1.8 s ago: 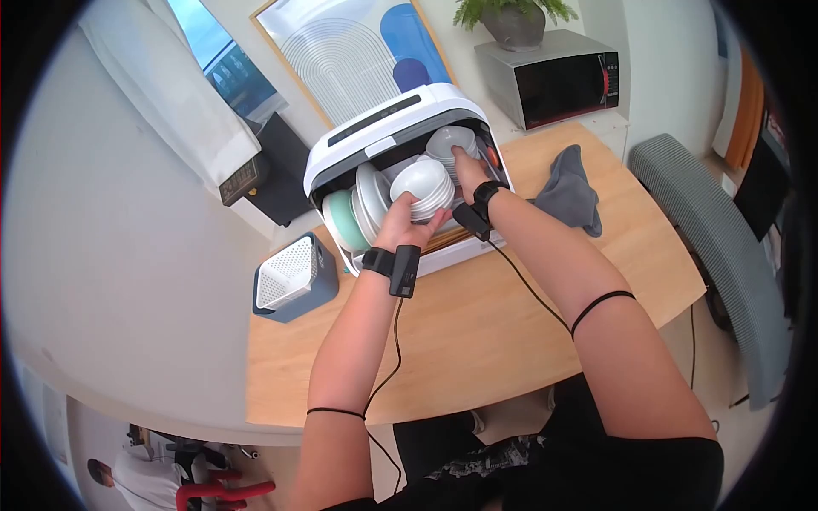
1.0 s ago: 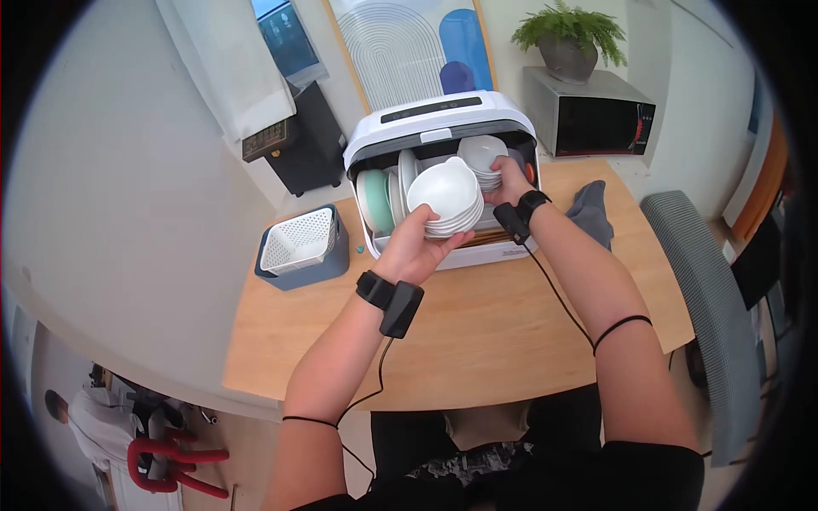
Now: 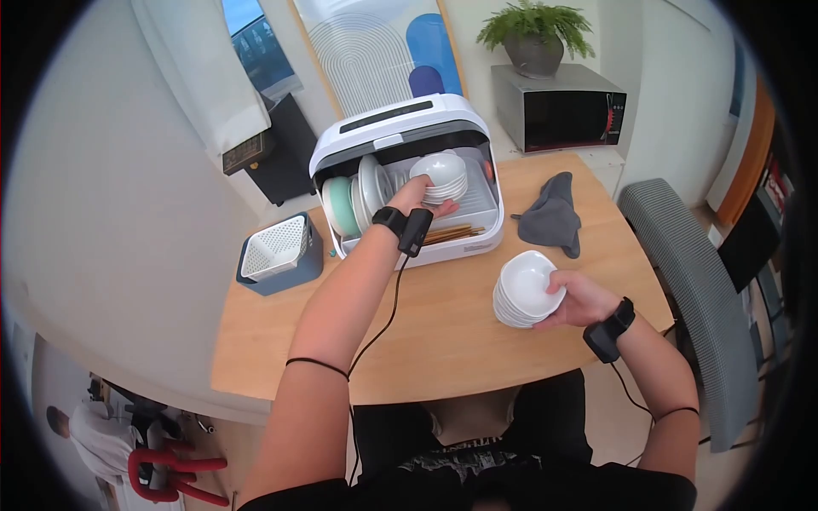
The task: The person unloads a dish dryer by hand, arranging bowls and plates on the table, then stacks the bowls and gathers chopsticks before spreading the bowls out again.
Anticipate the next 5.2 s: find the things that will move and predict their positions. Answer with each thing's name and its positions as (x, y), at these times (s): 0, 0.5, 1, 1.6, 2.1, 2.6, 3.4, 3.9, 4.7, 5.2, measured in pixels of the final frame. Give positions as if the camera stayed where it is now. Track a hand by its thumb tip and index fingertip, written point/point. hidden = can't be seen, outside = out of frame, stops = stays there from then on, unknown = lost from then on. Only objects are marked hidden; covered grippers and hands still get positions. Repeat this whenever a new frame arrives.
white square bowls: (529, 289) (513, 289) (475, 294) (461, 291) (448, 289) (448, 289) (448, 289) (448, 289) (440, 285) (492, 269)
stack of white eared bowls: (440, 179) (456, 170) (458, 169) (455, 177) stops
white eared bowl: (438, 169) (455, 161) stops
left hand: (436, 181)/(439, 181) (453, 173)/(456, 179) (447, 165)/(438, 172) (422, 297)/(425, 280) (409, 303)/(419, 291) (407, 309)/(409, 330) (411, 310)/(416, 331) (418, 310)/(422, 332) (417, 313)/(420, 330) (419, 317)/(419, 336)
right hand: (548, 290)/(526, 277) (536, 286)/(518, 282) (521, 286)/(508, 278) (486, 304)/(477, 288) (500, 293)/(497, 304) (508, 292)/(517, 317) (508, 289)/(507, 311) (507, 297)/(504, 317) (428, 319)/(425, 255) (477, 306)/(475, 239)

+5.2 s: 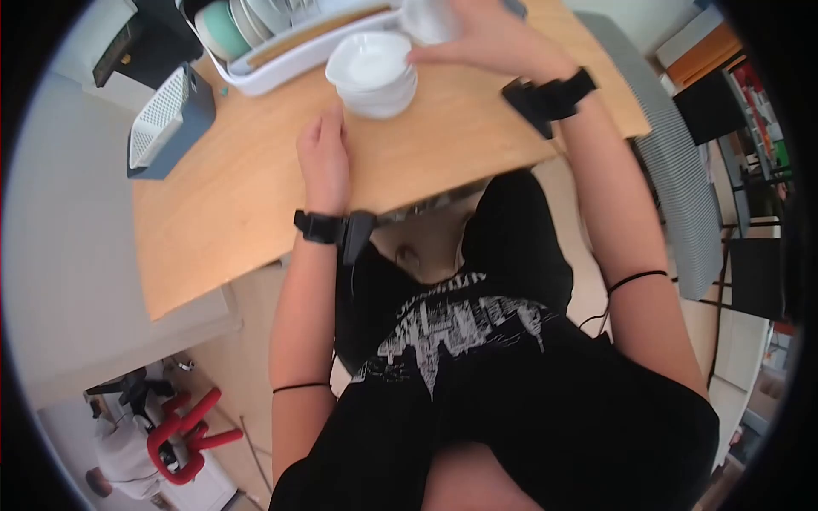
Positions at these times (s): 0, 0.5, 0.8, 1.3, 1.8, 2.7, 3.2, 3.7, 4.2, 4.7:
white square bowls: (429, 18) (486, 82) (477, 85) (458, 88) (464, 86) (468, 84) stops
white square bowls: (369, 63) (369, 63) (361, 60) (374, 58) (368, 37) (303, 133) (295, 134) stops
white square bowl: hidden hidden hidden hidden hidden (343, 70) (523, 30) (545, 64) (554, 64) (554, 64)
white square bowls: hidden hidden hidden hidden hidden hidden (372, 62) (387, 58) (273, 57) (230, 168)
white square bowls: hidden hidden hidden hidden hidden hidden hidden hidden (373, 71) (356, 81)
white square bowl: hidden hidden hidden hidden hidden (355, 65) (523, 29) (539, 64) (554, 70) (554, 70)
left hand: (336, 109)/(341, 135) (312, 87)/(293, 78) (381, 86)/(333, 39) (400, 86)/(348, 22) (394, 68)/(340, 8) (340, 148)/(282, 112) (405, 108)/(357, 37) (411, 104)/(363, 35) (310, 91)/(257, 39) (261, 182)/(215, 152)
right hand: (418, 56)/outside (476, 109)/(474, 51) (468, 118)/(462, 55) (446, 121)/(441, 58) (455, 121)/(455, 51) (357, 103)/(329, 30) (503, 53)/outside (525, 88)/(544, 39) (429, 91)/(425, 35) (364, 120)/(346, 50)

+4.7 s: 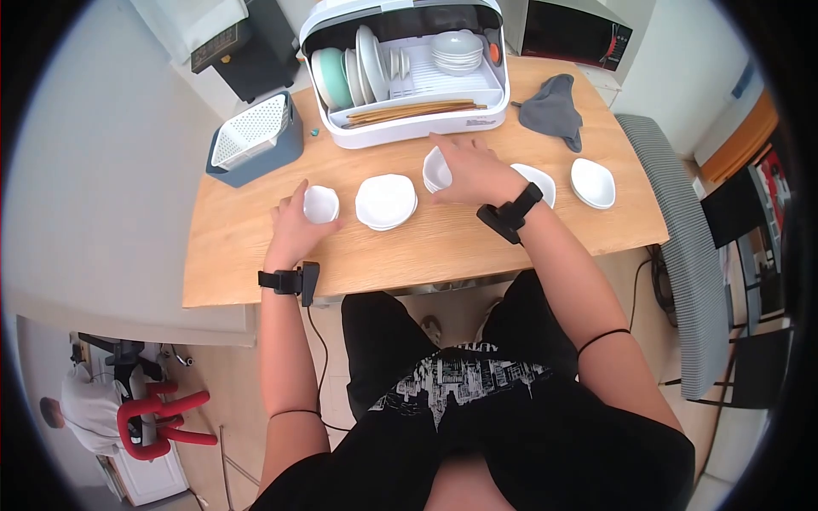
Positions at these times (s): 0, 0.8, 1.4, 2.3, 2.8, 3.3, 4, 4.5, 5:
white square bowls: (441, 167) (532, 125) (526, 139) (534, 145) stops
white square bowl: hidden (456, 171) (462, 169) (455, 233) (459, 226) (449, 227) stops
white square bowl: hidden hidden hidden (456, 169) (456, 169) (463, 164) (421, 146) (380, 192) (397, 188)
white square bowl: (593, 181) (593, 181) (593, 181) (574, 174) (566, 178) (518, 184) (517, 183) (519, 185) (525, 188)
left hand: (340, 225)/(304, 184) (378, 201)/(345, 151) (477, 196)/(457, 143) (462, 258)/(463, 196) (472, 253)/(462, 196) (481, 186)/(455, 142) (433, 170)/(403, 122) (392, 216)/(366, 166) (407, 208)/(382, 163)
right hand: (439, 201)/(437, 137) (523, 147)/(536, 99) (520, 161)/(540, 121) (561, 192)/(584, 149) (552, 199)/(575, 142) (507, 209)/(523, 153) (505, 205)/(522, 152) (504, 208)/(522, 159) (560, 201)/(574, 171)

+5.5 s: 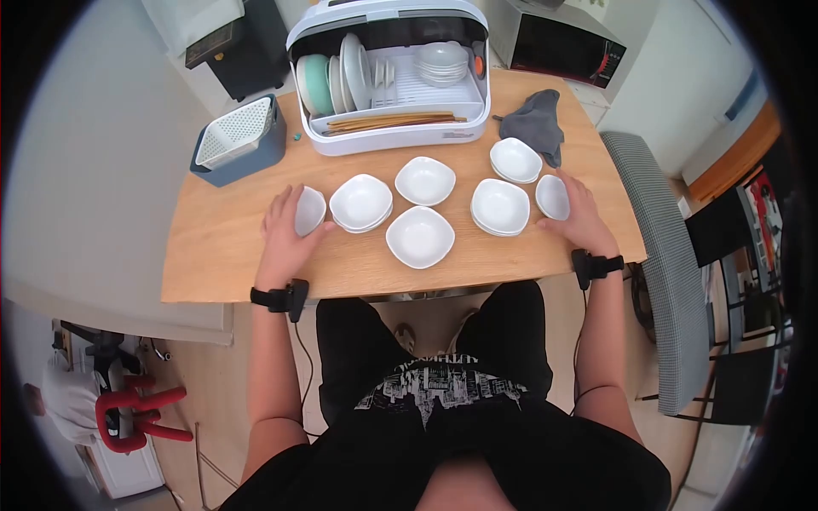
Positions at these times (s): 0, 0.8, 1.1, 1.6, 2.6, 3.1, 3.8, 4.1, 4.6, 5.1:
white square bowls: (500, 210) (500, 210) (500, 210) (500, 210) (500, 210) (500, 210) (493, 206) (496, 194) (414, 200) (412, 211)
white square bowls: (362, 208) (362, 208) (362, 208) (361, 209) (358, 210) (338, 211) (423, 218) (423, 217) hidden hidden
white square bowl: (553, 197) (506, 151) (501, 151) (430, 158) (404, 212) (402, 223) hidden hidden hidden hidden
white square bowls: (308, 211) (298, 206) (342, 185) (374, 192) (366, 195) (343, 195) (423, 202) (424, 202) hidden hidden
white square bowls: (515, 160) (515, 160) (504, 157) (441, 163) (421, 213) (409, 225) hidden hidden hidden hidden
white square bowl: (424, 181) (424, 181) (424, 181) (424, 181) (420, 219) hidden hidden hidden hidden hidden
white square bowl: (500, 204) (500, 204) (500, 204) (500, 204) (500, 204) (500, 204) (495, 202) (498, 190) (415, 194) (416, 199)
left hand: (333, 226)/(302, 185) (312, 227)/(280, 185) (353, 212)/(321, 157) (383, 217)/(356, 167) (348, 209)/(335, 191) (327, 213)/(327, 193) (402, 205)/(410, 182) (407, 208)/(412, 191) (376, 187)/(400, 195) (374, 193)/(420, 198)
right hand: (545, 219)/(561, 170) (494, 176)/(517, 128) (489, 174)/(509, 134) (427, 188)/(436, 131) (411, 243)/(409, 176) (404, 252)/(409, 187) (489, 242)/(492, 173) (491, 225)/(500, 160) (420, 235)/(413, 154) (413, 231)/(407, 145)

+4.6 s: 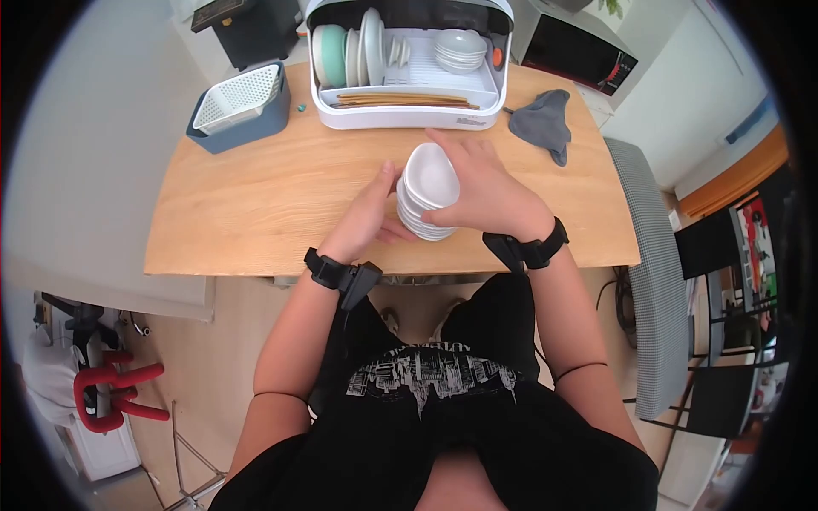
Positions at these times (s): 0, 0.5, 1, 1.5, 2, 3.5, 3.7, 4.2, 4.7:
stack of white eared bowls: (460, 51) (460, 51) (460, 51) (460, 51) (460, 51) (461, 48) (455, 47) (461, 59) (532, 179)
white eared bowl: (461, 42) (461, 42) (461, 42) (461, 42) (461, 42) (461, 41) (455, 40) (462, 48) (535, 169)
left hand: (390, 162)/(410, 174) (387, 168)/(430, 179) (392, 183)/(415, 176) (396, 183)/(413, 178) (399, 186)/(414, 179) (399, 186)/(414, 179) (399, 185)/(415, 178) (395, 181)/(409, 176) (435, 179)/(441, 173)
right hand: (432, 215)/(432, 133) (429, 210)/(429, 121) (457, 58)/(454, 62) (411, 83)/(419, 88) (415, 86)/(420, 87) (448, 57)/(447, 55) (443, 60)/(446, 50) (470, 87)/(457, 66) (546, 211)/(529, 196)

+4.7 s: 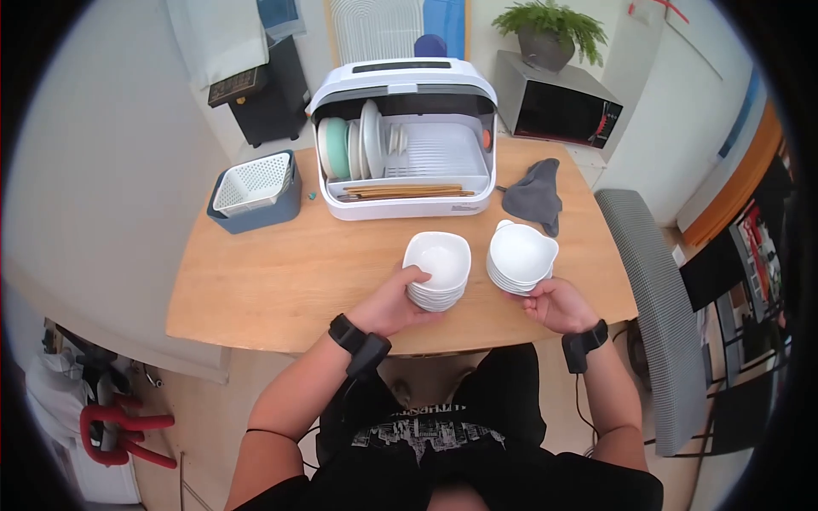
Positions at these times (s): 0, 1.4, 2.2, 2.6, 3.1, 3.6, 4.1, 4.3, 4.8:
white square bowls: (436, 268) (457, 136) (454, 126) stops
white square bowl: (437, 259) (454, 121) stops
stack of white eared bowls: (520, 259) (510, 265) (506, 263) (502, 264) (466, 265) (461, 265) (454, 269) stops
white eared bowl: (521, 250) (514, 257) (509, 257) (505, 258) (466, 254) (461, 255) (458, 254) (455, 253) (533, 274)
left hand: (429, 272)/(436, 262) (452, 136)/(465, 140) (453, 123)/(459, 130) (456, 112)/(440, 128) (465, 287)/(443, 232) (472, 286)/(440, 235) (437, 289)/(417, 267) (428, 286)/(424, 279) (438, 239)/(430, 224)
right hand: (534, 288)/(518, 275) (535, 292)/(524, 264) (539, 283)/(520, 265) (538, 279)/(515, 268) (496, 283)/(478, 269) (514, 284)/(493, 266) (506, 255)/(501, 274) (484, 245)/(494, 259) (562, 276)/(555, 296)

